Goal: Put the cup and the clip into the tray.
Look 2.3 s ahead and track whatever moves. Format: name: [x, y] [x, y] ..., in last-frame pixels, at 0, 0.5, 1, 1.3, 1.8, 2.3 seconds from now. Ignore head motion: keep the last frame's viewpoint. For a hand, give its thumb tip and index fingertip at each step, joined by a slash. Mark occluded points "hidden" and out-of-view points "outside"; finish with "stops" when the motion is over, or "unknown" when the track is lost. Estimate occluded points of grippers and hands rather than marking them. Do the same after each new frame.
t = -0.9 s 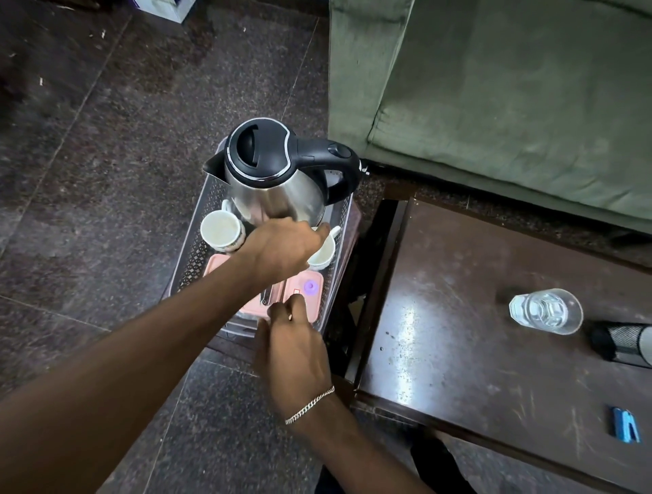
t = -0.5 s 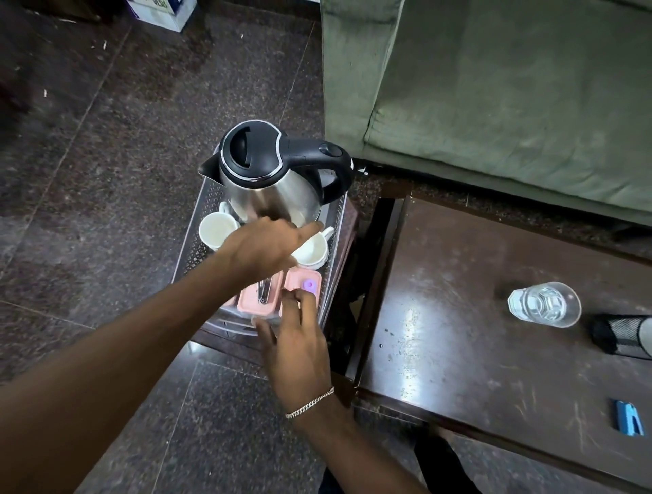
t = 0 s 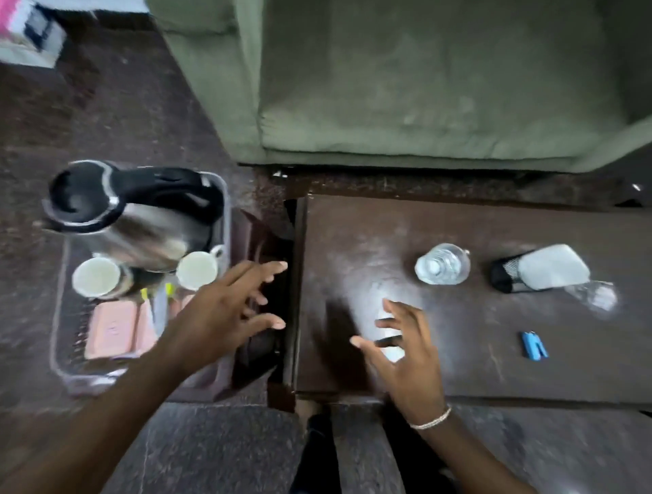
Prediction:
small blue clip: [534, 345] [534, 345] [565, 372] [542, 354] [300, 307] [157, 316]
left hand: [283, 323]/[285, 267] [527, 368]/[535, 336] [563, 367]/[572, 357] [547, 350]/[549, 336] [285, 322]/[285, 298] [143, 334]/[134, 319]
right hand: [358, 337]/[384, 303] [551, 379]/[573, 367] [562, 382]/[571, 370] [550, 368]/[555, 348] [314, 317]/[308, 288] [165, 326]/[155, 304]

